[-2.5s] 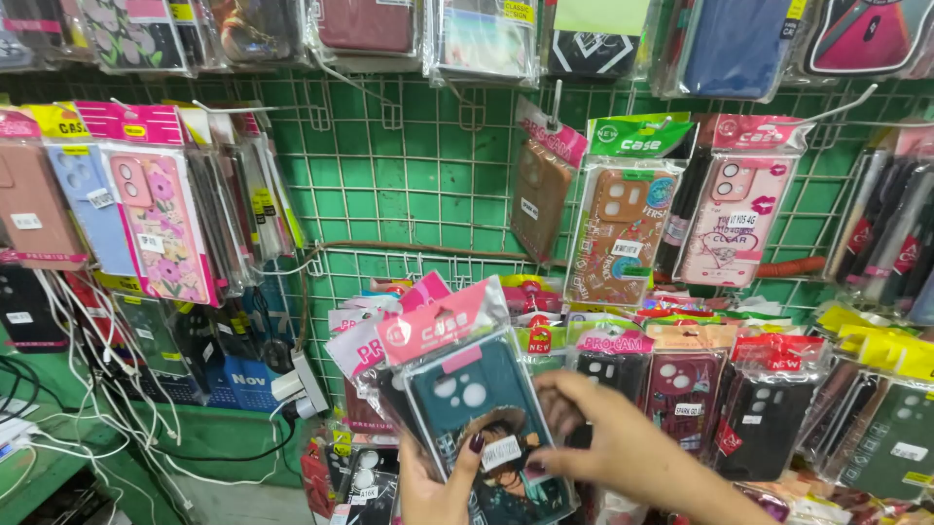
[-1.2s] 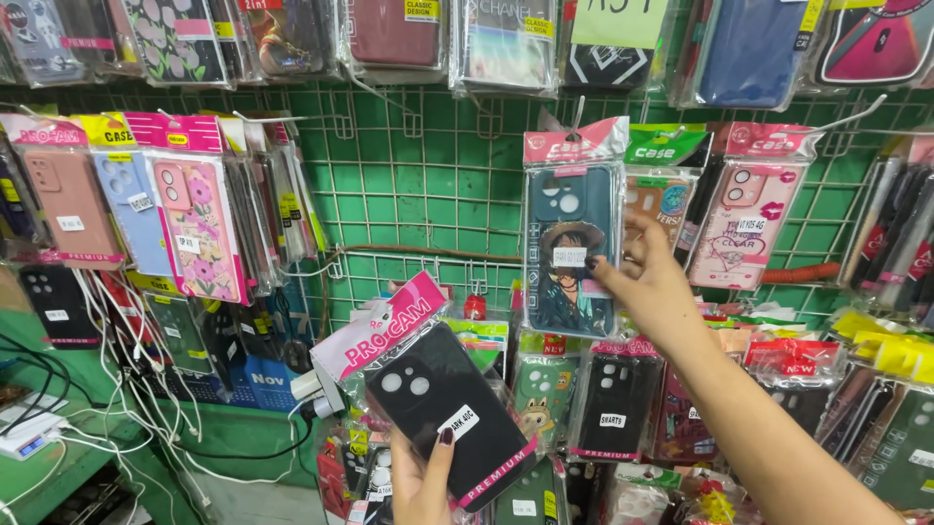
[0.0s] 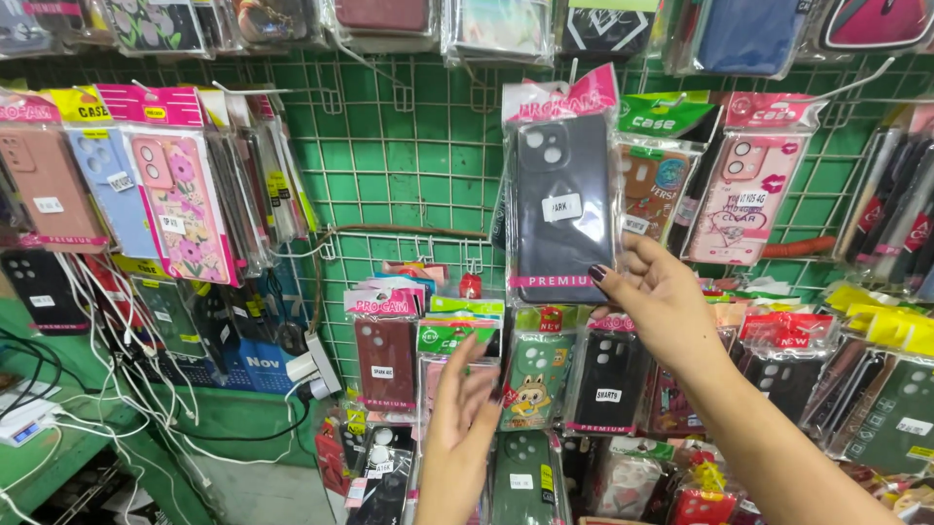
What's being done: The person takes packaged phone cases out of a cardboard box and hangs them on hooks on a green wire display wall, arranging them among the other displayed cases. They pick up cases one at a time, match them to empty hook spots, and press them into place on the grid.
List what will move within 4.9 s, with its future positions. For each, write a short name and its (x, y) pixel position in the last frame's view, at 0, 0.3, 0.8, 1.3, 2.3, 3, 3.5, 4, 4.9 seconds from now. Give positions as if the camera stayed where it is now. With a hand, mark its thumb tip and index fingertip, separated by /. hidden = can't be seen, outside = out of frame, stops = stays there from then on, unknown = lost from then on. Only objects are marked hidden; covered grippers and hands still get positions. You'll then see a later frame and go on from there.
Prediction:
black phone case with pink Pro Cam header: (562, 197) (590, 159) (568, 208) hidden hidden hidden hidden hidden hidden
left hand: (496, 406)/(470, 340) (534, 304)/(529, 247) (526, 315)/(521, 270) (504, 521)/(503, 477) outside outside outside outside outside
right hand: (605, 272)/(603, 239) (624, 256)/(628, 211) (611, 286)/(622, 233) (640, 503)/(619, 468) outside outside outside outside outside

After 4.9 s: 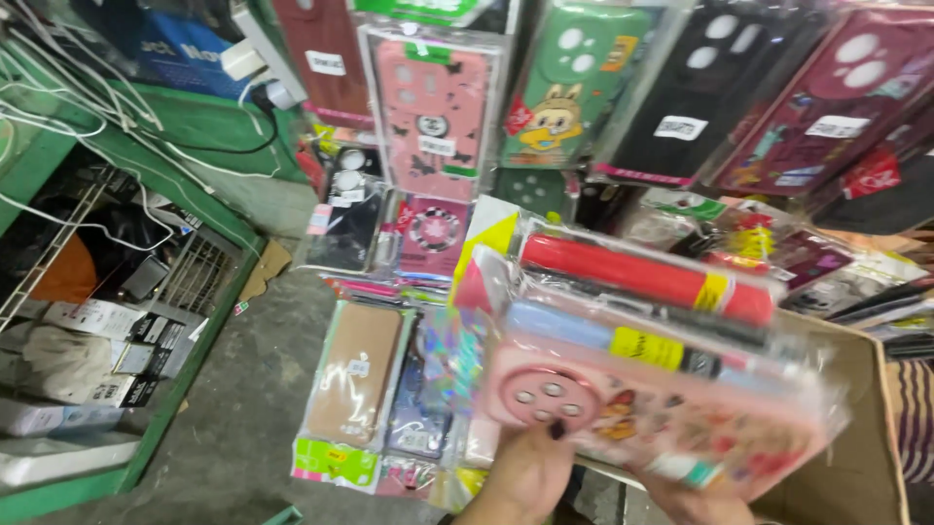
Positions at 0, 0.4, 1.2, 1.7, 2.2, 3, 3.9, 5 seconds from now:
pink floral butterfly phone case: (642, 416) (693, 415) (670, 414) (658, 407) (632, 407) (677, 385) (596, 475) (837, 429)
red phone case with yellow header: (642, 277) (814, 363) (787, 379) (815, 379) stops
black phone case with pale pink pattern: (642, 309) (773, 399) (729, 392) (715, 370) (672, 386) hidden hidden hidden
blue cartoon phone case with red NEW tag: hidden hidden hidden hidden hidden (739, 358) (592, 361) (588, 357)
pink Eiffel Tower phone case: hidden hidden (691, 382) (688, 382) (662, 381) (701, 366) hidden (701, 384)
left hand: (542, 430)/(552, 379) (651, 388)/(673, 368) (634, 390)/(657, 376) (625, 383)/(645, 376) (604, 394)/(607, 381) (646, 371)/(656, 364) (577, 469)/(550, 436) (680, 374)/(679, 351)
right hand: (682, 450)/(655, 363) (815, 453)/(783, 404) (792, 404)/(798, 372) (743, 417)/(723, 396) (706, 430)/(692, 406) (736, 393)/(720, 370) (614, 372)/(608, 361) (842, 444)/(822, 423)

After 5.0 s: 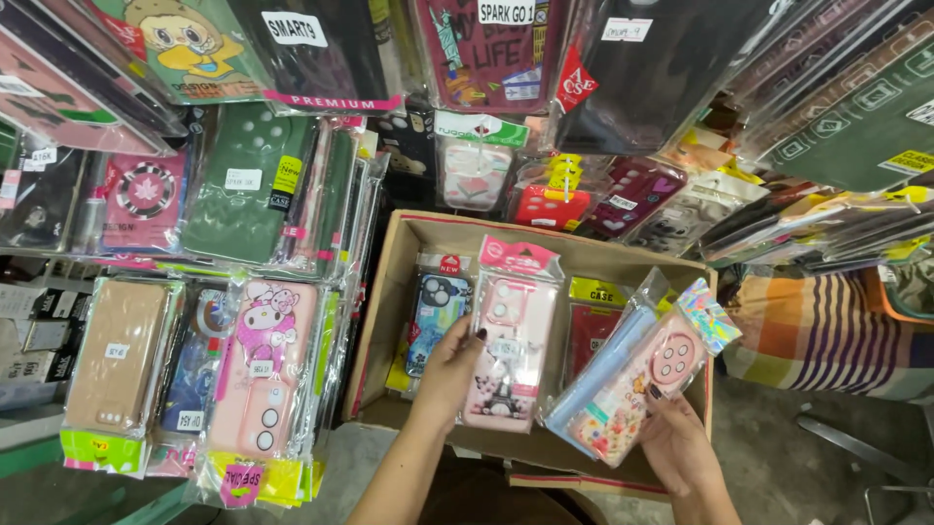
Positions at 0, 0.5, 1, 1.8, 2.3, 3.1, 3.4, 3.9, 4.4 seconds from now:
pink floral butterfly phone case: (645, 382) (657, 381) (640, 384) (640, 389) (711, 404) (674, 387) (636, 357) (632, 343) (598, 358)
red phone case with yellow header: (591, 332) (591, 332) hidden hidden (615, 350) (562, 343) stops
pink Eiffel Tower phone case: (508, 347) (520, 333) (512, 324) stops
left hand: (482, 338)/(488, 315) (500, 324)/(496, 310) (571, 388)/(579, 365) (584, 369)/(590, 352) (603, 387)/(603, 351) (534, 401)/(582, 354) (533, 394)/(559, 338) (536, 391)/(542, 333) (357, 420)/(351, 378)
right hand: (656, 396)/(644, 376) (672, 391)/(657, 371) (664, 392)/(654, 361) (675, 387)/(664, 367) (741, 414)/(740, 392) (682, 394)/(713, 363) (645, 364)/(679, 335) (610, 400)/(601, 349) (541, 381)/(541, 357)

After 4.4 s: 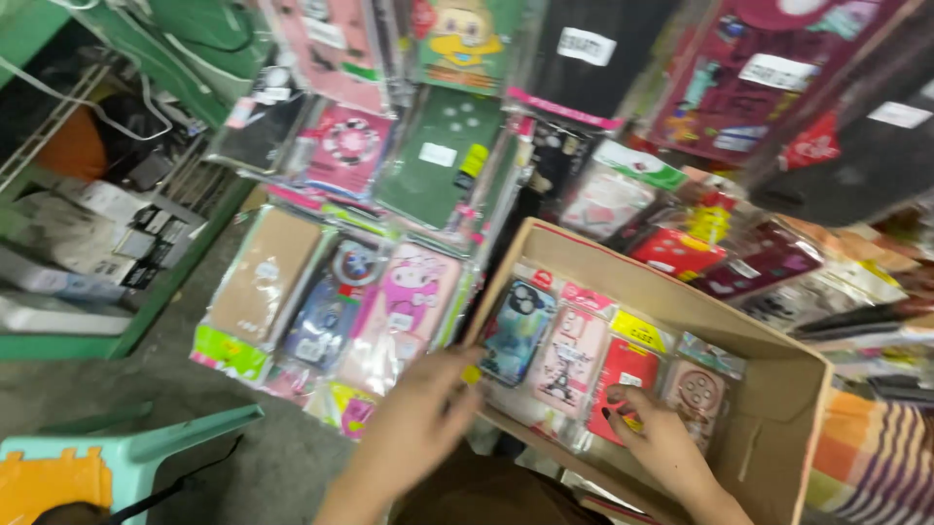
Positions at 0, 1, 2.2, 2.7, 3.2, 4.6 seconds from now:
tan phone case with lime header: (266, 274) (257, 282) (31, 384) (373, 380) (628, 410) (614, 395)
brown phone case with pink Pro Cam header: hidden hidden hidden hidden (566, 360) (500, 385)
left hand: (476, 395)/(475, 354) (245, 284)/(248, 280) (83, 388)/(169, 303) (386, 333)/(465, 273) (566, 389)/(545, 320) (487, 389)/(476, 362)
right hand: (610, 417)/(613, 394) (265, 340)/(306, 301) (171, 350)/(172, 251) (409, 409)/(478, 311) (639, 445)/(654, 408) (585, 421)/(594, 402)

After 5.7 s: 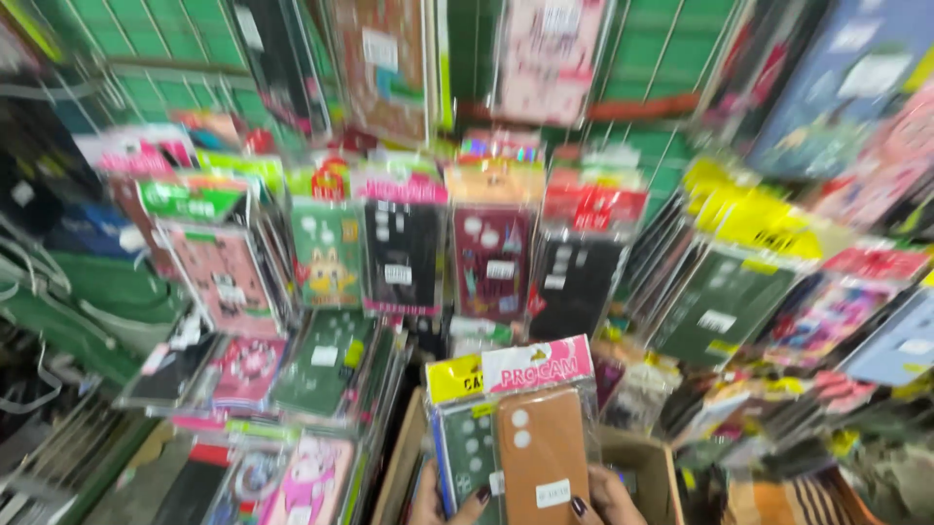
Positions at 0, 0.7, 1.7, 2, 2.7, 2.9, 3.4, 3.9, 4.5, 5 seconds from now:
brown phone case with pink Pro Cam header: (543, 455) (903, 30) (911, 64) outside (846, 71) (846, 71) hidden hidden hidden hidden
green phone case with yellow CASE header: (470, 455) hidden hidden hidden (532, 415) (547, 448) (587, 481) (648, 444) (588, 515) outside
green Kakashi phone case: hidden hidden hidden hidden hidden hidden (527, 479) (476, 466) (437, 479) (431, 490)
royal blue phone case with yellow header: hidden hidden hidden hidden (476, 414) (476, 428) (489, 444) (422, 446) (384, 476) (414, 484)
right hand: (576, 496)/(580, 466) outside outside outside (852, 196)/(922, 116) (691, 363)/(696, 303) (618, 484)/(601, 454) (677, 462)/(667, 428) (615, 516)/(598, 490) outside

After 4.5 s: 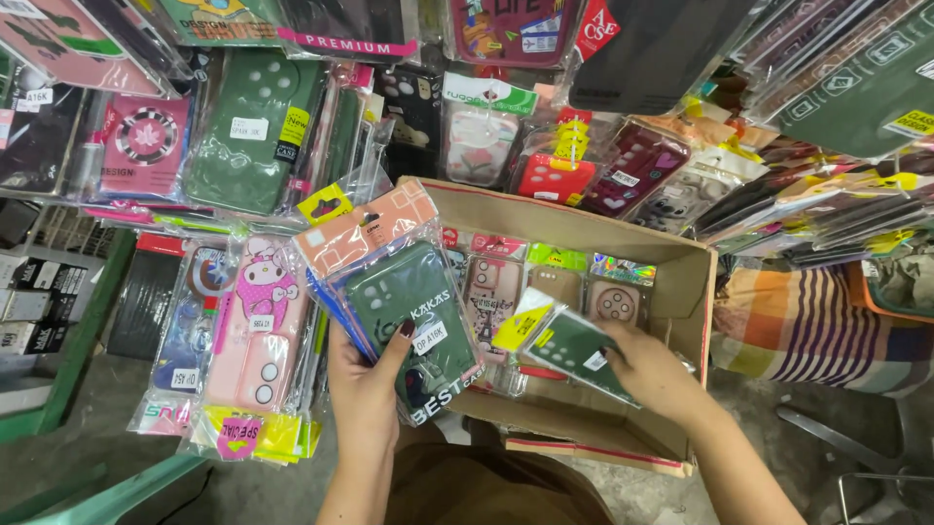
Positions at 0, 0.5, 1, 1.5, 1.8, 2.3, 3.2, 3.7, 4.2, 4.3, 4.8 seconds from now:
green phone case with yellow CASE header: (579, 350) (544, 391) hidden hidden hidden hidden hidden hidden hidden hidden hidden
green Kakashi phone case: (409, 321) (402, 332) (475, 355) (544, 338) (567, 336) (523, 358) (502, 349) (338, 379) (80, 463) (76, 470) (93, 352)
royal blue phone case with yellow header: (341, 318) (382, 325) (416, 330) (467, 344) (454, 338) (478, 330) hidden hidden (64, 454) (60, 461) hidden
left hand: (409, 329)/(370, 290) (399, 339)/(367, 300) (459, 359)/(455, 335) (449, 344)/(463, 332) (435, 338)/(449, 330) (499, 365)/(498, 343) (484, 358)/(469, 310) (231, 378)/(248, 317) (40, 490)/outside (57, 518)/(43, 396) (69, 393)/(64, 358)
right hand: (609, 353)/(594, 327) (580, 393)/(561, 370) (553, 346)/(554, 310) (573, 335)/(571, 315) (603, 335)/(596, 315) (549, 360)/(547, 331) (526, 363)/(527, 320) (401, 385)/(402, 316) (186, 454)/(131, 380) (134, 454)/(87, 383) (56, 370)/(22, 331)

